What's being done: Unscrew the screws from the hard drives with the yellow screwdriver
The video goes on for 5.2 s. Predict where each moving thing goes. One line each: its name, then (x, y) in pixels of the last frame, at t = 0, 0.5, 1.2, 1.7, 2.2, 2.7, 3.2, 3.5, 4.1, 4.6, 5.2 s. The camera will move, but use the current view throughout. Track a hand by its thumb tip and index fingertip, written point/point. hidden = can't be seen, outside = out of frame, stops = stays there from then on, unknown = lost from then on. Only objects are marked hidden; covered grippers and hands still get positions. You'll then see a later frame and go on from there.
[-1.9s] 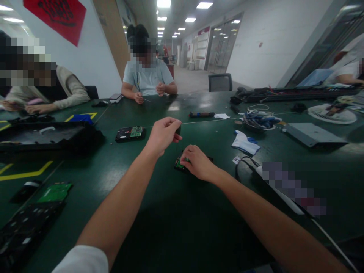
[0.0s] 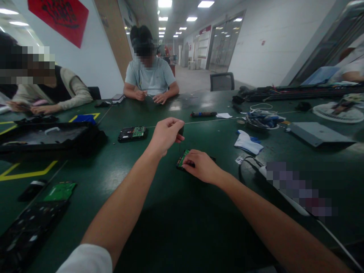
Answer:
black hard drive with green circuit board: (195, 163) (195, 162) (195, 162) (196, 162) (196, 162) (196, 162) (197, 164) (198, 165) (201, 169) stops
left hand: (183, 122)/(185, 126) (183, 122)/(185, 125) (183, 122)/(185, 126) (182, 123)/(185, 126) (182, 123)/(185, 126) (183, 122)/(184, 126) (181, 122)/(184, 125) (181, 121)/(183, 125) (187, 122)/(187, 127) (191, 129)/(189, 129) (189, 129)/(188, 129)
right hand: (185, 165)/(185, 167) (183, 164)/(183, 168) (183, 162)/(184, 165) (183, 163)/(183, 166) (183, 164)/(183, 166) (184, 169)/(182, 169) (208, 154)/(206, 157) (210, 157)/(209, 160) (207, 154)/(211, 160) (202, 155)/(200, 151) (201, 155)/(199, 151)

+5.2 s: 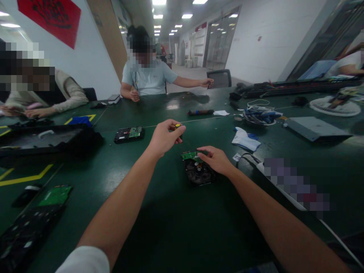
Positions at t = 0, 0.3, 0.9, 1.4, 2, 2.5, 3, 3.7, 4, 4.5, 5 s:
yellow and black screwdriver: (179, 133) (179, 134) (182, 135) (183, 135) (182, 140) (181, 139) (182, 138) (180, 138) stops
left hand: (185, 128)/(183, 128) (185, 129)/(183, 129) (188, 132)/(186, 132) (190, 132)/(186, 132) (190, 126)/(190, 132) (187, 128)/(190, 132) (187, 128)/(191, 133) (183, 127)/(186, 130) (184, 128)/(187, 132) (184, 128)/(187, 133) (183, 128)/(185, 130)
right hand: (198, 154)/(197, 150) (198, 154)/(197, 150) (198, 154)/(197, 150) (199, 154)/(196, 150) (199, 154)/(197, 151) (198, 154)/(197, 150) (199, 153)/(197, 150) (198, 152)/(196, 151) (198, 153)/(197, 151) (199, 152)/(197, 151) (213, 150)/(207, 145)

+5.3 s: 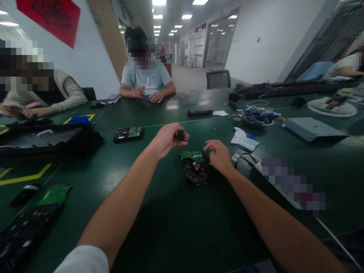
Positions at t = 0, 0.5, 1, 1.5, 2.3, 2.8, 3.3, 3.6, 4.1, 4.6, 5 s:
right hand: (212, 155)/(205, 151) (200, 152)/(197, 150) stops

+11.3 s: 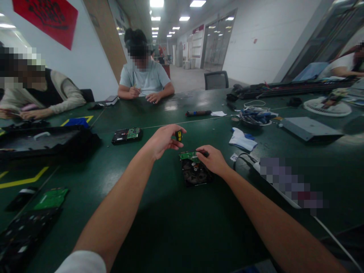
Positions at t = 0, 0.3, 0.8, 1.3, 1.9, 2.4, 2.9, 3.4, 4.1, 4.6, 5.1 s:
left hand: (180, 129)/(185, 132) (179, 129)/(182, 132) (179, 129)/(181, 131) (185, 127)/(183, 130) (180, 127)/(183, 124) (182, 132)/(185, 124) (184, 136)/(182, 125) (187, 138)/(179, 126) (186, 137)/(180, 125) (185, 136)/(180, 125) (179, 133)/(183, 123)

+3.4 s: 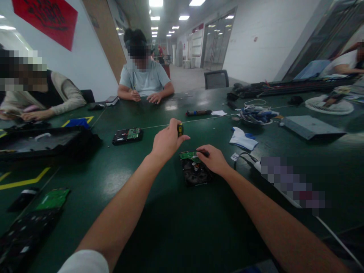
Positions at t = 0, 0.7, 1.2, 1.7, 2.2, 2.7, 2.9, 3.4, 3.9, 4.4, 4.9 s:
left hand: (187, 137)/(179, 126) (186, 136)/(180, 125) (186, 135)/(180, 125) (179, 133)/(183, 123) (179, 134)/(184, 124) (182, 134)/(184, 125) (181, 134)/(183, 123) (181, 132)/(184, 124) (184, 134)/(182, 125) stops

